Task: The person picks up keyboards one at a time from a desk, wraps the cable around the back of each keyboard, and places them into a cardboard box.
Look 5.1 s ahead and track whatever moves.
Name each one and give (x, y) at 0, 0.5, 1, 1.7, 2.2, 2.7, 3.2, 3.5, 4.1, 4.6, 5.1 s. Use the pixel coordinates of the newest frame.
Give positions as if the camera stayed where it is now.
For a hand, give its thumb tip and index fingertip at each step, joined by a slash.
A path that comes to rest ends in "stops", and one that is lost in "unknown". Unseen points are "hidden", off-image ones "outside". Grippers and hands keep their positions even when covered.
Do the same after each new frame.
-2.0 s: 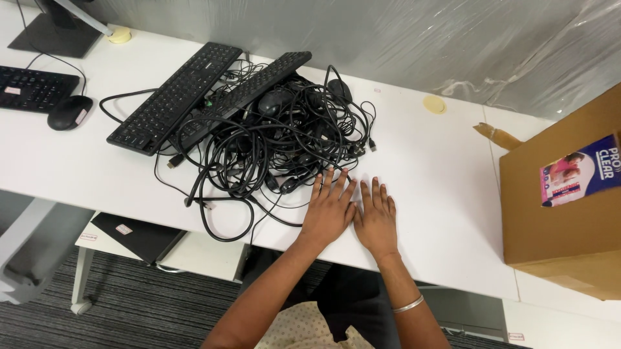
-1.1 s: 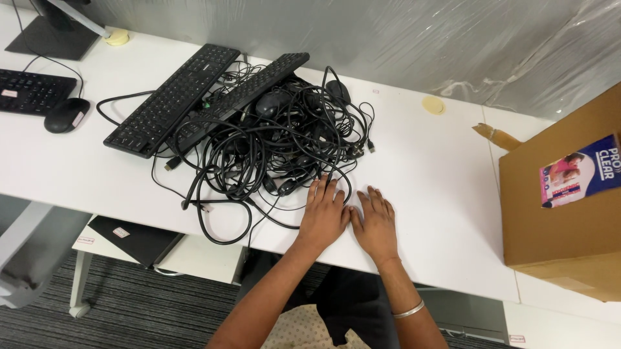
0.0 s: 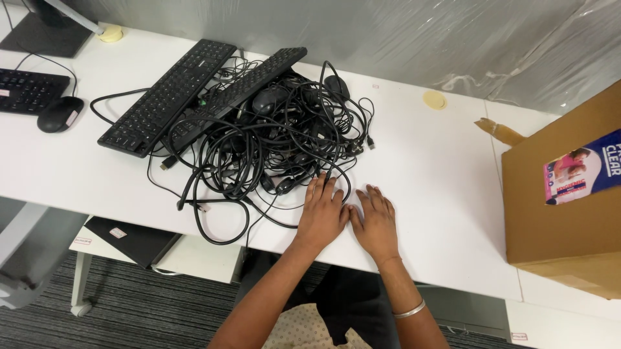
black wired keyboard: (234, 96) (234, 96) (234, 96) (234, 96) (230, 92) (227, 94) (225, 92) (215, 87) (280, 67) (366, 165) (388, 187)
left hand: (347, 206)/(339, 195) (347, 206)/(339, 194) (348, 207)/(340, 194) (289, 128)/(285, 115) (240, 107)/(214, 82) (236, 110)/(229, 99) (224, 101)/(222, 94) (220, 93)/(212, 81) (275, 71)/(266, 52) (352, 175)/(358, 156) (368, 202)/(373, 187)
right hand: (352, 208)/(359, 191) (353, 208)/(360, 191) (353, 208)/(361, 191) (352, 208)/(359, 191) (352, 209)/(359, 192) (350, 209)/(357, 193) (350, 209)/(356, 193) (349, 209)/(356, 193) (349, 210)/(357, 194) (391, 200)/(390, 191) (423, 214)/(413, 188)

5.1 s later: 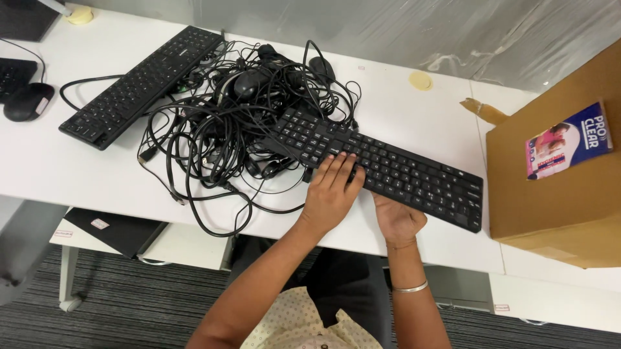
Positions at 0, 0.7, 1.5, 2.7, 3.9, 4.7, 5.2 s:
black wired keyboard: (374, 167) (405, 204) (521, 221) (399, 178) (393, 182) stops
left hand: (354, 182)/(358, 168) (367, 211)/(375, 196) (273, 145)/(267, 132) (405, 232)/(433, 228) (344, 198)/(357, 185) (233, 107)/(235, 100) (316, 150)/(306, 128)
right hand: (409, 193)/(399, 167) (411, 241)/(459, 188) (587, 309)/(601, 236) (414, 189)/(405, 182) (385, 180)/(377, 161) (565, 192)/(568, 193) (500, 179)/(506, 176)

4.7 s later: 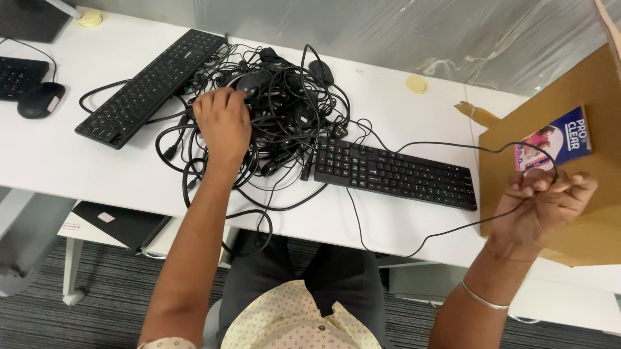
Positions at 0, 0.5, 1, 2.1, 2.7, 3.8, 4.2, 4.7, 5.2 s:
black wired keyboard: (395, 174) (395, 174) (395, 174) (395, 174) (395, 174) (401, 179) (404, 182) (400, 197) (424, 237)
left hand: (240, 101)/(242, 94) (320, 144)/(310, 122) (310, 119)/(314, 112) (378, 224)/(392, 207) (358, 228)/(362, 218) (341, 205)/(355, 151) (340, 200)/(361, 147) (333, 214)/(360, 153) (316, 236)/(355, 169)
right hand: (559, 184)/(562, 185) (498, 173)/(503, 170) (462, 190)/(463, 177) (431, 183)/(429, 171) (428, 212)/(471, 203) (374, 239)/(378, 236) (376, 237)/(378, 235) (379, 230)/(379, 225) (397, 217)/(398, 209)

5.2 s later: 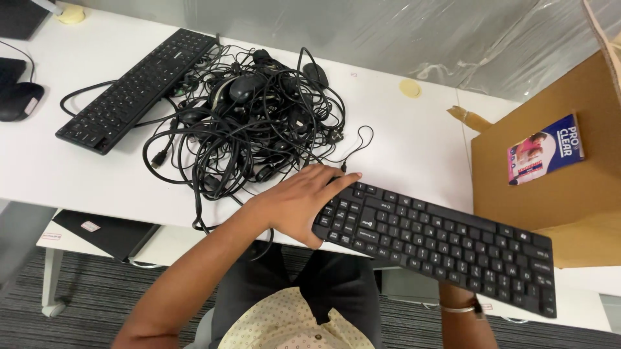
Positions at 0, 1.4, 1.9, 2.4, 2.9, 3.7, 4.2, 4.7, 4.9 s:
black wired keyboard: (427, 242) (378, 170) (362, 146) (384, 113) (434, 167) (399, 240) (377, 217) (390, 179) (404, 175)
left hand: (315, 241)/(355, 172) (291, 211)/(297, 139) (294, 199)/(287, 133) (309, 191)/(286, 124) (322, 228)/(336, 166) (300, 261)/(336, 215) (303, 243)/(334, 194) (297, 227)/(302, 164) (302, 225)/(303, 157)
right hand: (393, 219)/(393, 211) (518, 166)/(528, 167) (444, 214)/(451, 212) (388, 233)/(394, 235) (399, 200)/(400, 206) (442, 169)/(446, 168) (376, 209)/(370, 194) (360, 255)/(351, 247) (388, 238)/(382, 249)

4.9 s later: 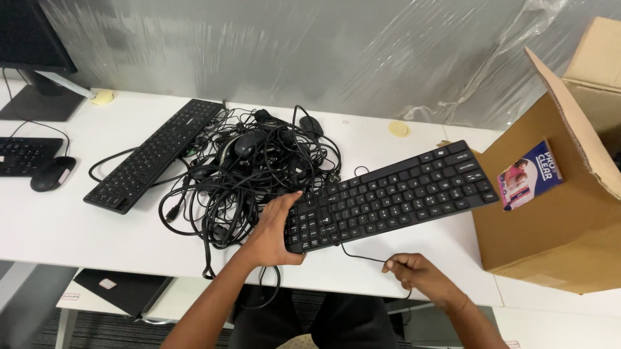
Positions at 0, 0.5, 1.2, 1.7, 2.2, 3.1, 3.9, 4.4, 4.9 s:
black wired keyboard: (388, 199) (425, 209) (370, 226) (372, 212) (364, 209) (355, 188) (376, 272) (353, 209) (370, 195)
left hand: (302, 254)/(297, 191) (299, 264)/(300, 195) (296, 263)/(322, 215) (291, 258)/(302, 201) (289, 259)/(294, 201) (296, 254)/(281, 199) (281, 296)/(297, 233) (283, 270)/(279, 211) (287, 278)/(272, 211)
right hand: (387, 263)/(383, 275) (456, 206)/(450, 183) (418, 204)/(419, 196) (356, 286)/(343, 261) (383, 278)/(400, 247) (396, 275)/(400, 261) (429, 227)/(433, 230) (396, 259)/(391, 234) (378, 255)/(367, 259)

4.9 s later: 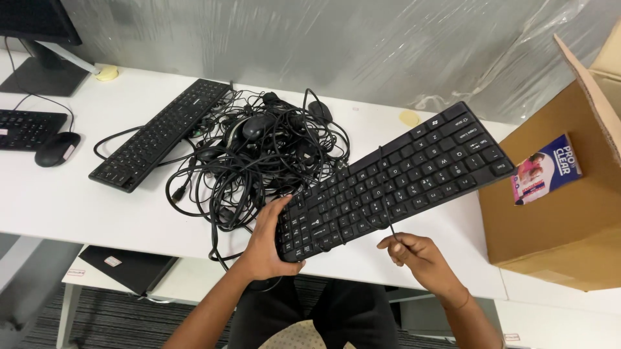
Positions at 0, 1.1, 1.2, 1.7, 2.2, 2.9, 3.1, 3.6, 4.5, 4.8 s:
black wired keyboard: (388, 184) (376, 176) (372, 179) (362, 190) (359, 195) stops
left hand: (300, 264)/(287, 196) (342, 255)/(352, 228) (345, 244)/(350, 215) (350, 192)/(349, 190) (351, 196)/(351, 193) (354, 199)/(352, 195) (354, 199)/(351, 195) (354, 200)/(352, 195) (352, 201)/(352, 195) (354, 198)/(348, 185)
right hand: (392, 244)/(380, 248) (388, 199)/(382, 179) (386, 194)/(380, 176) (377, 193)/(371, 179) (377, 196)/(369, 183) (378, 197)/(370, 184) (376, 198)/(369, 185) (375, 194)/(367, 188) (374, 195)/(369, 185) (387, 187)/(371, 177)

